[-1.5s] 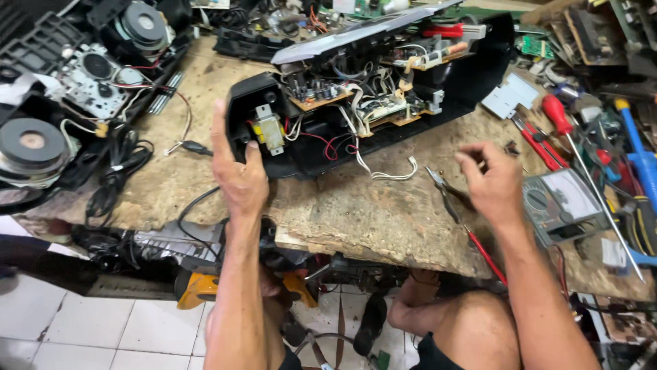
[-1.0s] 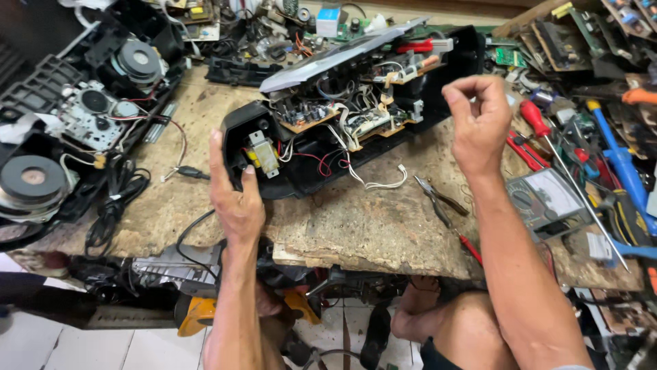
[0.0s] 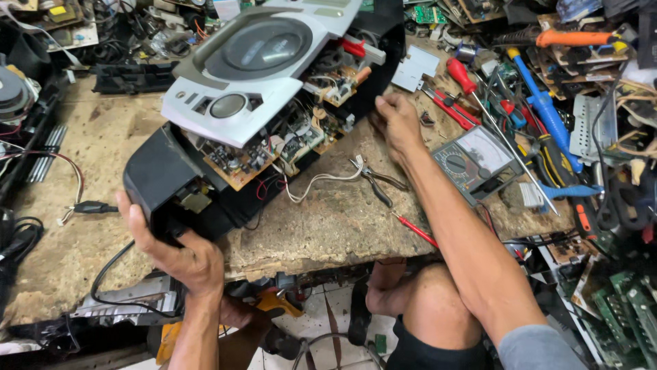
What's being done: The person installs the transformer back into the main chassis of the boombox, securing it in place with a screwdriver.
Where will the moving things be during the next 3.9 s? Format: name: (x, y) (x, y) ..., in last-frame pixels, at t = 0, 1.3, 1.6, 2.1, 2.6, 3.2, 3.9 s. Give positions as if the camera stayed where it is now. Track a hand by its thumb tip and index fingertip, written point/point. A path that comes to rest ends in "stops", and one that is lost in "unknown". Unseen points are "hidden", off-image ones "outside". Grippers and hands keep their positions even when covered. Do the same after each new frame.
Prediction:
long red-handled screwdriver: (496, 127) (496, 127) (498, 125) (485, 169) (469, 226) (379, 229) (401, 282)
small screw: hidden hidden hidden hidden hidden (255, 220) (266, 211)
left hand: (164, 226)/(135, 210) (318, 218)/(321, 220) (314, 217)/(316, 212) (300, 213)/(301, 209) (284, 215)/(288, 214) (245, 219)/(254, 218) (258, 208)/(266, 209)
right hand: (378, 99)/(381, 100) (490, 187)/(500, 175) (546, 188)/(544, 174) unknown

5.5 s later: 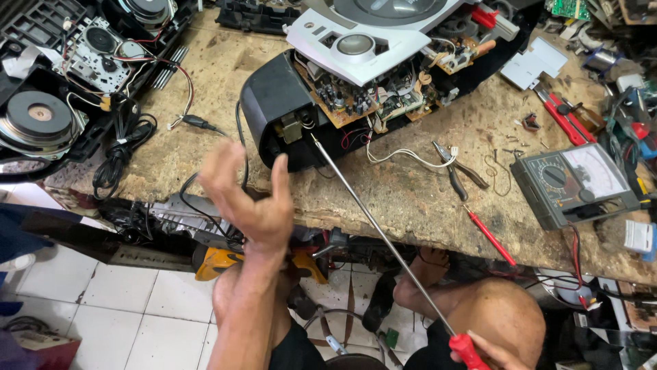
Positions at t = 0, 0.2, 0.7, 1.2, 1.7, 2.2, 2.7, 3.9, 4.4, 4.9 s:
long red-handled screwdriver: (402, 263) (397, 254) (407, 249) (399, 251) (404, 244) (399, 239) (406, 235) (393, 237) stops
small screw: (313, 138) (313, 132) (318, 124) hidden hidden hidden hidden hidden hidden hidden
left hand: (286, 152)/(245, 148) (301, 134)/(212, 116) (310, 136)/(237, 151) (293, 128)/(247, 137) (321, 180)/(311, 166) (309, 148)/(288, 136) (303, 148)/(295, 136) stops
right hand: outside/(468, 333) outside/(468, 327) (474, 361)/(473, 318) (462, 348)/(458, 307) (462, 343)/(459, 304) (466, 347)/(461, 306) (472, 340)/(469, 300) (451, 341)/(449, 296) (433, 345)/(441, 312) (448, 340)/(447, 307)

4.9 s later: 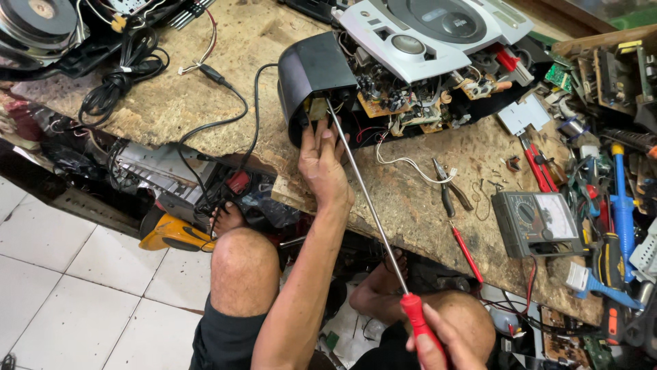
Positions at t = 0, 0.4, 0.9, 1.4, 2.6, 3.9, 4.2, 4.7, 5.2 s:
long red-handled screwdriver: (383, 232) (375, 232) (368, 238) (352, 239) (361, 243) (364, 238) (365, 236) (383, 239) (401, 240)
small metal transformer with yellow tape: (316, 108) (315, 109) (316, 109) (316, 109) (321, 107) (320, 107) (320, 108) (331, 108) (329, 107)
left hand: (326, 132)/(316, 115) (324, 133)/(314, 115) (326, 132)/(317, 116) (320, 130)/(319, 114) (323, 128)/(312, 113) (327, 128)/(311, 111) (329, 128)/(312, 112) (321, 50)/(314, 21) (315, 83)/(318, 33)
right hand: (422, 335)/(425, 305) (406, 341)/(409, 306) (401, 348)/(397, 320) (383, 352)/(373, 326) (394, 357)/(388, 328) (391, 344)/(393, 308) (401, 342)/(400, 307) (422, 338)/(427, 317) (448, 331)/(450, 307)

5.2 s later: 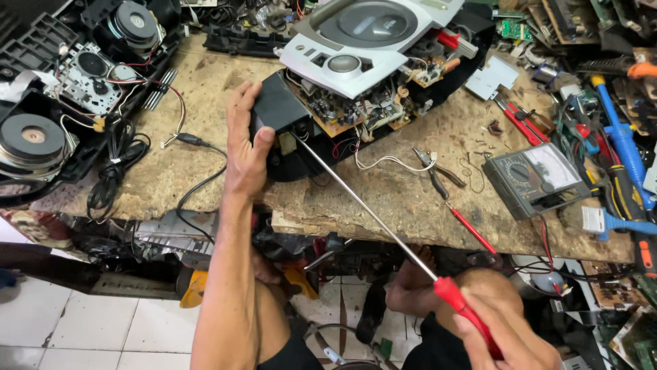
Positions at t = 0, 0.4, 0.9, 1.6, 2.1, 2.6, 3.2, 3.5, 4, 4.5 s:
long red-handled screwdriver: (395, 238) (396, 240) (396, 246) (402, 244) (399, 244) (395, 244) (393, 242) (400, 242) (397, 244) (386, 252)
left hand: (262, 130)/(258, 83) (256, 132)/(259, 86) (256, 133)/(257, 84) (280, 141)/(259, 88) (270, 141)/(260, 90) (268, 142)/(256, 90) (269, 145)/(258, 92) (268, 146)/(256, 93) (275, 140)/(265, 90) (276, 139)/(264, 92)
right hand: (462, 314)/(458, 290) (467, 311)/(455, 292) (467, 314)/(450, 294) (473, 309)/(462, 287) (464, 308)/(450, 295) (450, 328)/(454, 304) (457, 306)/(441, 290) (451, 317)/(454, 292) (454, 306)/(440, 289) (444, 306)/(424, 288)

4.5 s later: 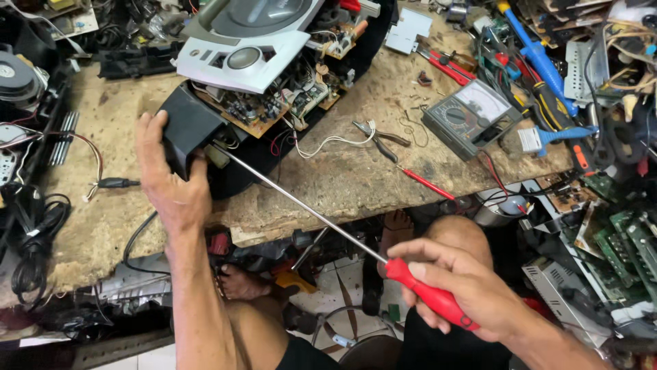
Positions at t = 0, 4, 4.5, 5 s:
open boombox chassis with silver top: (272, 78) (275, 64) (289, 69) (261, 59)
long red-handled screwdriver: (345, 235) (383, 240) (361, 229) (348, 218)
small metal transformer with yellow tape: (217, 155) (207, 143) (204, 143) (194, 137)
left hand: (195, 157)/(160, 112) (177, 124)/(174, 96) (166, 119)/(170, 95) (196, 131)/(158, 92)
right hand: (411, 270)/(390, 257) (467, 306)/(450, 272) (433, 285)/(417, 250) (420, 275)/(405, 239)

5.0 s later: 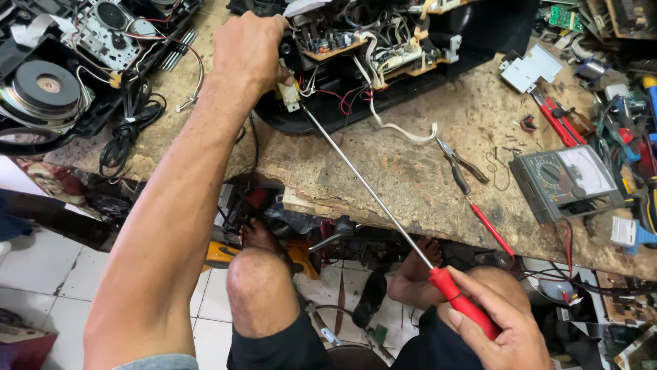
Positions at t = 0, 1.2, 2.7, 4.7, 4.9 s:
open boombox chassis with silver top: (382, 43) (363, 55) (365, 57) (380, 21) (374, 15)
long red-handled screwdriver: (400, 228) (417, 230) (418, 227) hidden hidden
small metal transformer with yellow tape: (288, 92) (296, 96) (297, 98) (306, 91) (300, 90)
left hand: (293, 88)/(277, 40) (277, 86)/(286, 36) (278, 80)/(294, 34) (298, 71)/(289, 41) (288, 67)/(281, 38)
right hand: (452, 314)/(450, 273) (479, 314)/(472, 266) (479, 306)/(467, 264) unknown

